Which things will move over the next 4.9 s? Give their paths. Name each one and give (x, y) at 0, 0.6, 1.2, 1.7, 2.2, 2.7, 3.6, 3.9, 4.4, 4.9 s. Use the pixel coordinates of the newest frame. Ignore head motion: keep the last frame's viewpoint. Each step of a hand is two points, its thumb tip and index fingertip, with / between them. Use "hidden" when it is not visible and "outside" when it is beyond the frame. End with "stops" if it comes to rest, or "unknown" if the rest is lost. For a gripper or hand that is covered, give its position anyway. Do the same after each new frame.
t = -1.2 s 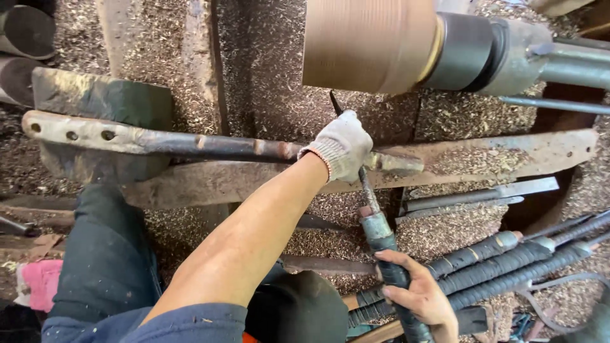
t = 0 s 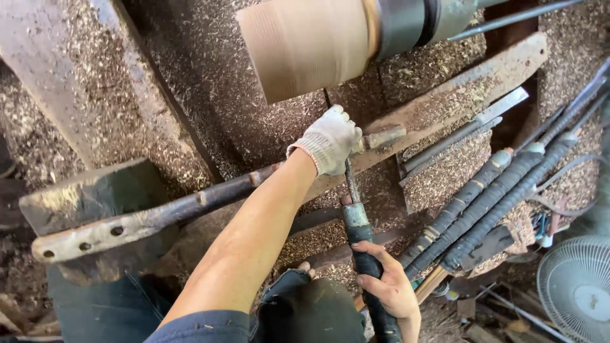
long turning chisel with black-wrapped wooden handle: (365, 255) (373, 250) (367, 245) (379, 236) (366, 246) (385, 245) (364, 250) (355, 250) (378, 249) (375, 249)
left hand: (336, 168)/(342, 143) (336, 138)/(340, 125) (331, 133)/(337, 125) (327, 137)/(331, 127) (333, 139)/(338, 128) (334, 143)/(339, 130) (356, 135)/(351, 128) (343, 142)/(355, 125) (337, 150)/(341, 128) (338, 152)/(343, 126)
right hand: (358, 282)/(356, 248) (360, 273)/(351, 235) (352, 267)/(342, 232) (367, 261)/(353, 226) (349, 267)/(343, 234) (372, 271)/(362, 238) (352, 275)/(352, 243) (342, 273)/(345, 241) (369, 275)/(362, 243) (365, 273)/(359, 243)

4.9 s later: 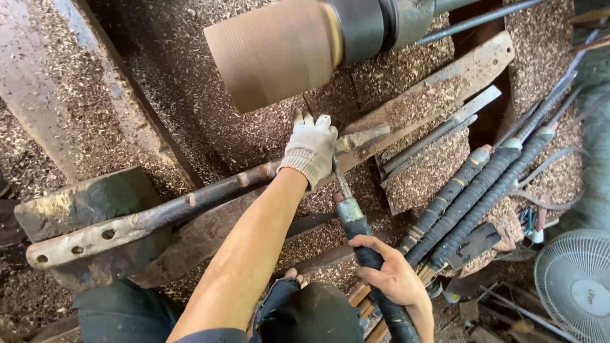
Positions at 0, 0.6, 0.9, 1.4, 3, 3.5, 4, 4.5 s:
long turning chisel with black-wrapped wooden handle: (365, 249) (340, 256) (339, 253) outside (503, 180) stops
left hand: (323, 159)/(326, 133) (324, 159)/(337, 135) (338, 146)/(345, 133) (303, 91)/outside (295, 177)/(263, 159) (288, 168)/(255, 145) (286, 168)/(253, 142) (285, 166)/(255, 139)
right hand: (360, 275)/(352, 245) (330, 279)/(333, 249) (324, 272)/(331, 239) (551, 310)/(565, 249) outside (322, 84)/(321, 82) (312, 95)/(313, 90) (316, 92)/(315, 85)

